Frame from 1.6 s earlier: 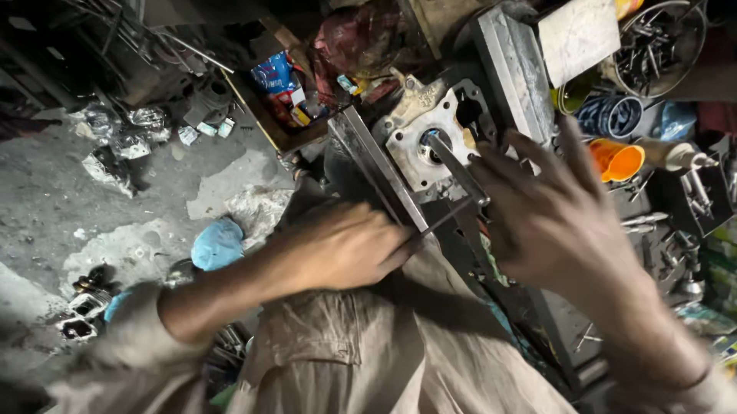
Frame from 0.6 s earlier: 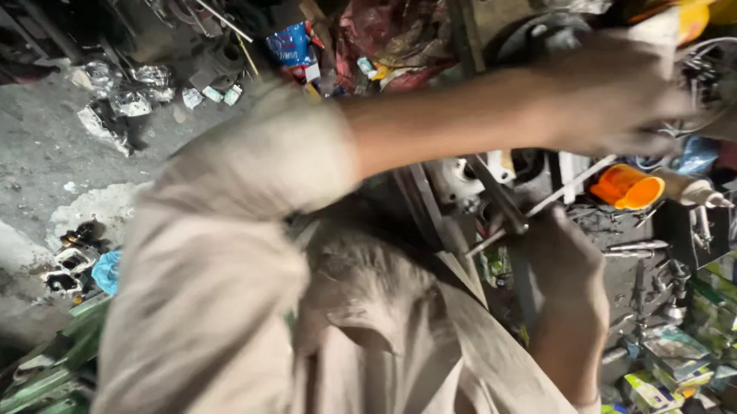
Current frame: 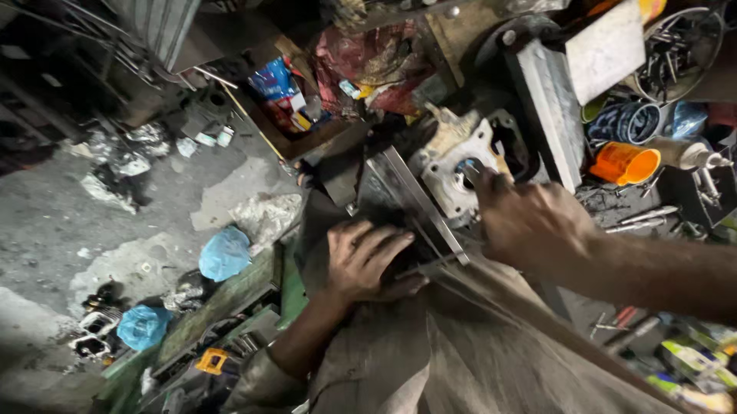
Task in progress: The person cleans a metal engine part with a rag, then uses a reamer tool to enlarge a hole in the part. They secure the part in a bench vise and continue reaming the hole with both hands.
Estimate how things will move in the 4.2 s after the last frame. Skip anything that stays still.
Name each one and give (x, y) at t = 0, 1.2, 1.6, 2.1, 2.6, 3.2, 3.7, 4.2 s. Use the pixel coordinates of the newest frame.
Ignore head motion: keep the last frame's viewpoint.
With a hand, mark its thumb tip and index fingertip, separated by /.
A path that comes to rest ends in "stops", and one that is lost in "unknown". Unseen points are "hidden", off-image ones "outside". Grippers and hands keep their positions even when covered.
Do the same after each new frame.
T-handle metal reamer tool: (484, 189) (478, 182) (489, 189) (504, 198) (480, 179) (522, 206) (622, 249) (562, 243)
left hand: (422, 272)/(414, 230) (425, 258)/(413, 238) (497, 162)/(519, 150) (597, 162)/(526, 150) (430, 276)/(413, 234) (672, 166)/(659, 134) (406, 74)/(403, 81) (348, 149)/(348, 141)
right hand: (495, 225)/(503, 207) (504, 204)/(482, 162) (502, 207)/(485, 185) (557, 202)/(547, 204) (505, 214)/(492, 175) (536, 175)/(499, 169) (640, 304)/(636, 274) (543, 245)/(567, 231)

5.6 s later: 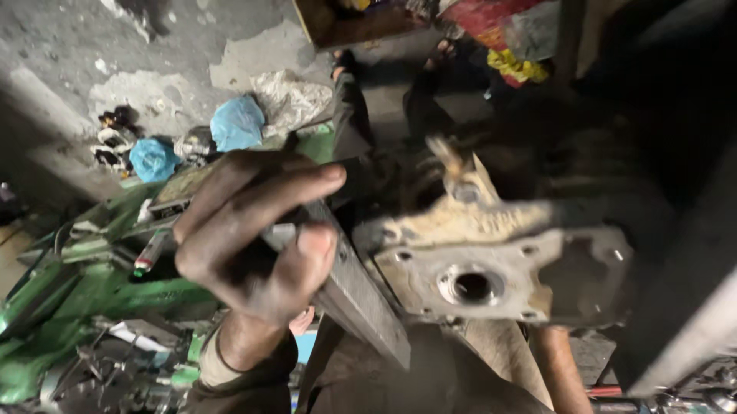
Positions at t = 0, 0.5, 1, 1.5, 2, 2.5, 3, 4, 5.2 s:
T-handle metal reamer tool: hidden (606, 224) (622, 222) (655, 324) (517, 341) (518, 232) (530, 292) (512, 242) (523, 247)
left hand: (334, 206)/(331, 149) (391, 199)/(413, 172) (472, 191)/(555, 10) (391, 82)/outside (329, 93)/(366, 40) (372, 100)/(406, 84) (380, 156)/(410, 143) (367, 292)/(373, 247) (393, 301)/(363, 285)
right hand: (534, 260)/(572, 257) (588, 226)/(612, 227) (593, 226)/(631, 224) (640, 306)/(664, 302) (512, 353)/(533, 335) (544, 290)/(510, 232) (567, 322)/(602, 276) (532, 306)/(536, 282) (548, 337)/(573, 266)

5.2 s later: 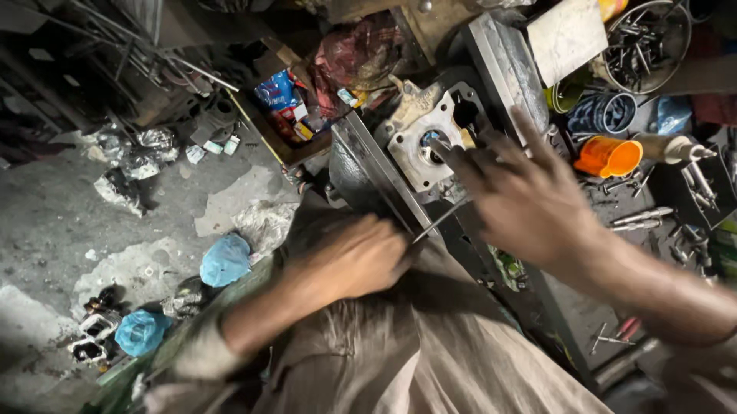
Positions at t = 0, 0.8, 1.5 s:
T-handle metal reamer tool: (453, 160) (481, 185) (458, 163)
left hand: (408, 257)/(384, 259) (610, 162)/(655, 105) (408, 249)/(407, 219)
right hand: (487, 187)/(467, 138) (496, 177)/(471, 167) (492, 193)/(482, 161)

